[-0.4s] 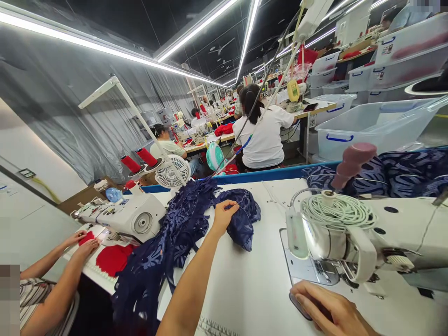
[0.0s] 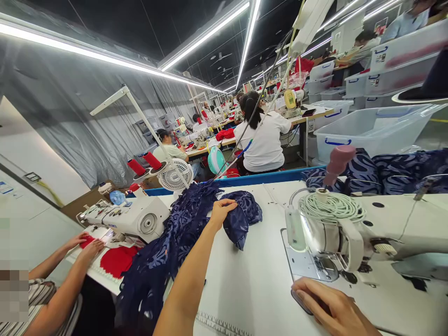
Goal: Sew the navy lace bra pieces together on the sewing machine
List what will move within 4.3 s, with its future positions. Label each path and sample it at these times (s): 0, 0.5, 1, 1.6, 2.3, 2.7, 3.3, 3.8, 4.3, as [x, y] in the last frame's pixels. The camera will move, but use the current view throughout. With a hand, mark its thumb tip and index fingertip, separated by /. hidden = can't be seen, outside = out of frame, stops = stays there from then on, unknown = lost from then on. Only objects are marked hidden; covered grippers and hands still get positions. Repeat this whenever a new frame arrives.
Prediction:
plain navy fabric piece: [305, 301] [307, 300] [309, 300] outside outside outside outside outside outside
navy patterned lace piece: [237, 223] [239, 234] [232, 220] [318, 305] [317, 300] [313, 298] [341, 317] [340, 318] [348, 324]
left hand: [238, 202]/[236, 199] [249, 217]/[249, 216] [238, 201]/[237, 203] outside/[317, 334] [328, 323]/[324, 327] [327, 325]/[321, 330] [314, 307]/[313, 319] [325, 311]/[326, 318] [333, 315]/[326, 321]
right hand: [296, 290]/[298, 299] [296, 291]/[299, 302] [300, 290]/[300, 299] [324, 309]/[330, 323] [335, 325]/[321, 325] [331, 322]/[326, 331] unknown

